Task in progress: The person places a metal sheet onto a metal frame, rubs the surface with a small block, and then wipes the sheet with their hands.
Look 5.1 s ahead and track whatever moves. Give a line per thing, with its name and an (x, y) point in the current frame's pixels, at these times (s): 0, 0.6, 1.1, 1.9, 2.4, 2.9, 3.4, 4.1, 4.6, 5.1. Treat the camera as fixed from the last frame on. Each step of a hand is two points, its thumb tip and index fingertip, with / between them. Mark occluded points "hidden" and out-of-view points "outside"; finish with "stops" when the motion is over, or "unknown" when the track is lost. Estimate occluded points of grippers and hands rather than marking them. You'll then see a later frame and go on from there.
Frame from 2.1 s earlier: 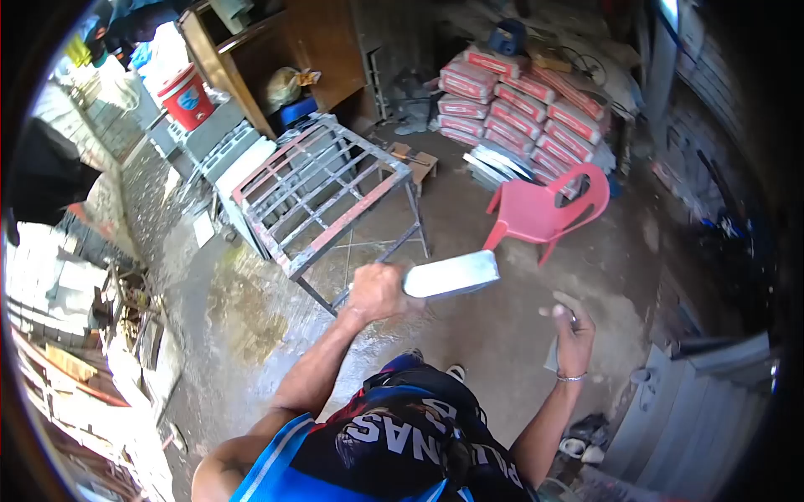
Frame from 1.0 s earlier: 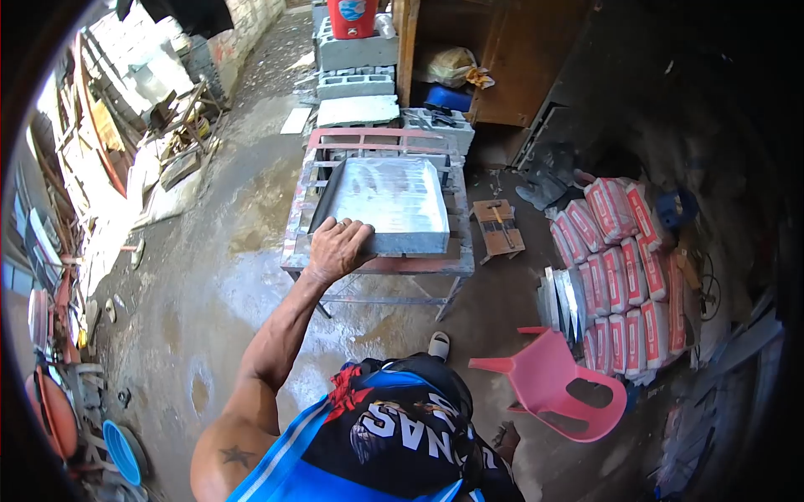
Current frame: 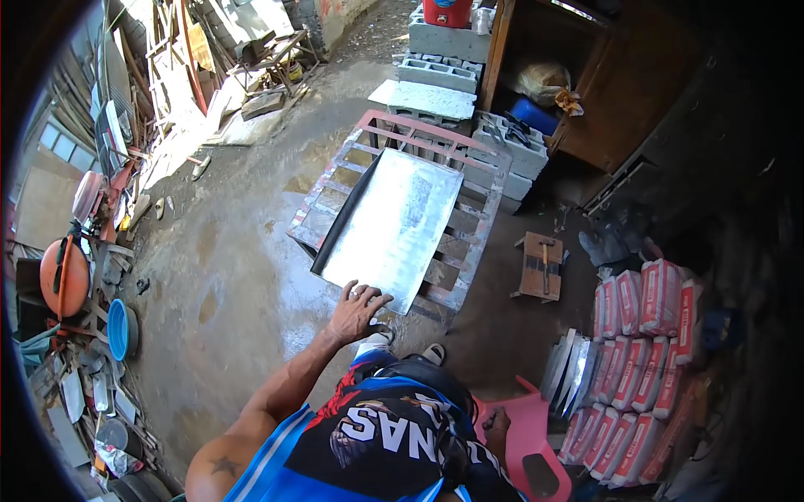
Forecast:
shiny sheet-metal tray: (392, 228) (392, 226) (381, 212) (385, 195) (387, 212) (388, 211) (391, 210) (399, 212) stops
small grey sandpaper piece: hidden hidden hidden hidden hidden (463, 393) (480, 380) hidden hidden hidden
left hand: (386, 330)/(390, 298) (401, 316)/(399, 308) (386, 302)/(377, 291) (312, 213)/(324, 200) (307, 225)/(326, 221) (322, 222)/(330, 232) (327, 233)/(311, 255) (322, 206)/(321, 217) (319, 206)/(320, 218) (316, 207)/(318, 217)
right hand: (500, 405)/(492, 408) (504, 391)/(496, 394) (505, 392)/(496, 391) (494, 380)/(483, 378) (483, 390)/(472, 388) (490, 384)/(478, 380) (499, 371)/(489, 362) (379, 220)/(395, 197) (387, 199)/(399, 177) (357, 216)/(363, 190)

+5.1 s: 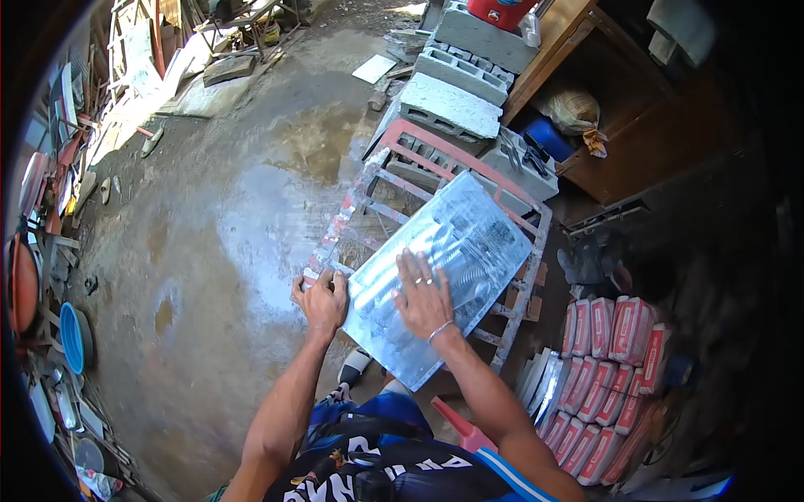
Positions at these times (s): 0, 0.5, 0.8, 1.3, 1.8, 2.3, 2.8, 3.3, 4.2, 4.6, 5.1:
right hand: (397, 291)/(405, 256) (401, 257)/(405, 223) (398, 237)/(410, 206) (381, 307)/(387, 271) (396, 295)/(405, 262) (387, 309)/(394, 274) (389, 342)/(395, 309) (406, 347)/(418, 315) (372, 322)/(381, 288) (419, 250)/(435, 224) (423, 249)/(441, 225)

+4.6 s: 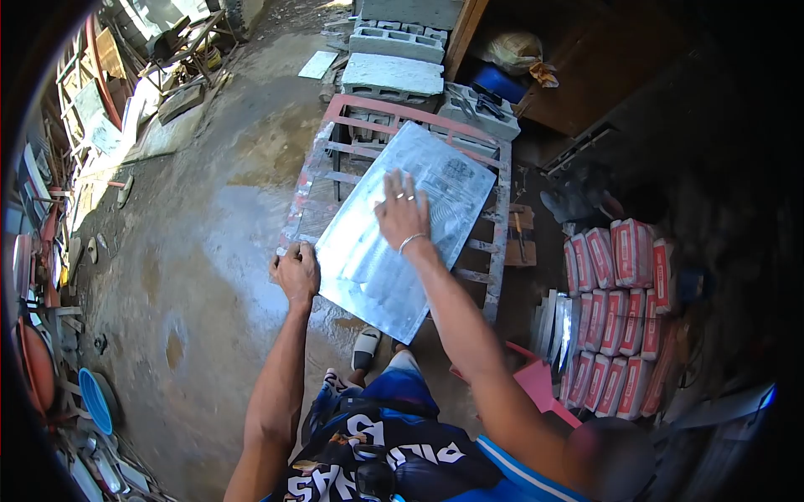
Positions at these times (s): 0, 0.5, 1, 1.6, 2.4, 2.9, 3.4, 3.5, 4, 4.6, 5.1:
shiny sheet-metal tray: (404, 227) (404, 227) (404, 227) (403, 222) (418, 214) stops
small grey sandpaper piece: hidden hidden (375, 248) (394, 223) (394, 223) (396, 228) hidden hidden hidden hidden hidden
left hand: (306, 243)/(307, 253) (304, 242)/(308, 252) (305, 240)/(306, 248) (307, 234)/(307, 241) (353, 256)/(342, 264) (445, 261)/(432, 228) (457, 279)/(447, 247) (443, 229)/(424, 201) (457, 278)/(447, 247) (461, 172)/(452, 153) (469, 229)/(470, 199)
right hand: (379, 204)/(388, 176) (382, 201)/(395, 175) (374, 254)/(387, 216) (405, 325)/(410, 309) (476, 305)/(470, 287) (463, 281)/(471, 254) (488, 246)/(505, 233) (490, 246)/(505, 234) (491, 246)/(498, 237) (492, 247)/(496, 246) (492, 249)/(496, 249)

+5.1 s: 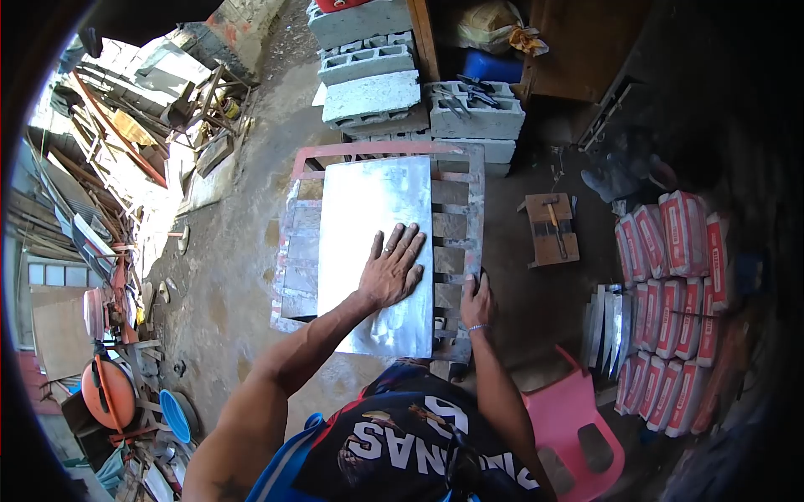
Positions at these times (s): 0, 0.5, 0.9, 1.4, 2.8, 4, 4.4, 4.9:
small grey sandpaper piece: hidden hidden (430, 202) hidden (361, 177) (420, 197) (418, 176) (427, 171)
left hand: (420, 268)/(421, 234) (407, 298)/(410, 267) (439, 235)/(441, 205) (398, 190)/(386, 167) (362, 179)/(358, 170) (416, 210)/(419, 199) (415, 182)/(417, 172) (431, 180)/(427, 168)
right hand: (468, 277)/(482, 271) (403, 327)/(426, 293) (399, 328)/(419, 297) stops

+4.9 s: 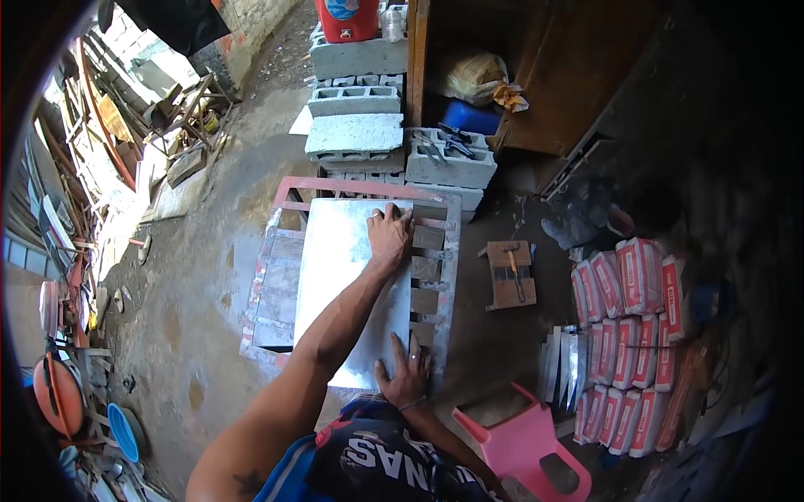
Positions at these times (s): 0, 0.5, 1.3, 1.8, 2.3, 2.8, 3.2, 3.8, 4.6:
small grey sandpaper piece: (402, 213) (404, 205) (391, 211) (407, 238) (406, 209) (407, 215) (400, 205) (396, 218) (379, 202)
left hand: (412, 224)/(409, 212) (413, 215)/(409, 201) (395, 212)/(394, 209) (406, 248)/(413, 233) (408, 216)/(407, 207) (410, 222)/(410, 212) (405, 213)/(404, 204) (395, 230)/(399, 211) (385, 211)/(383, 200)

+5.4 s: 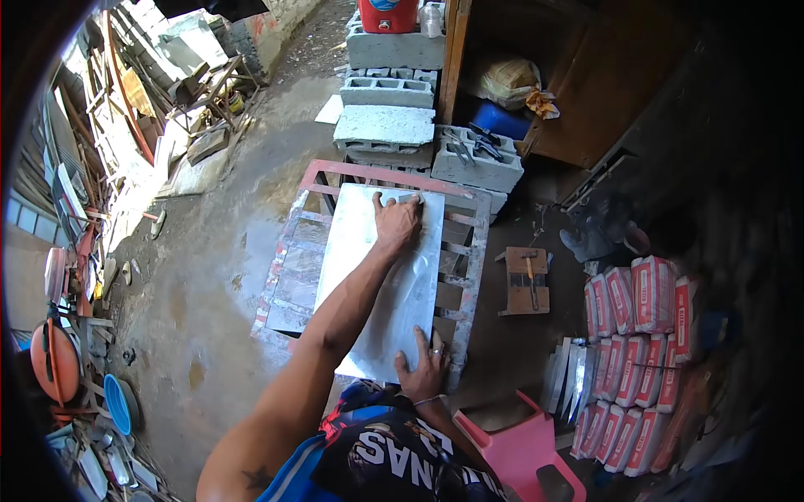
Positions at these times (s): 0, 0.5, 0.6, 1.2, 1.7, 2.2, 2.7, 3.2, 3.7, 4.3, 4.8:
small grey sandpaper piece: (410, 201) (401, 200) (399, 203) (396, 200) (394, 190) (390, 193) (395, 208) (397, 191) (387, 190) (380, 188) (376, 189)
left hand: (412, 210)/(412, 204) (406, 206)/(405, 205) (403, 208)/(403, 206) (400, 205)/(401, 206) (397, 196)/(397, 200) (398, 203)/(398, 198) (400, 217)/(404, 207) (403, 198)/(404, 193) (392, 196)/(394, 191) (387, 198)/(389, 193) (387, 196)/(384, 193)

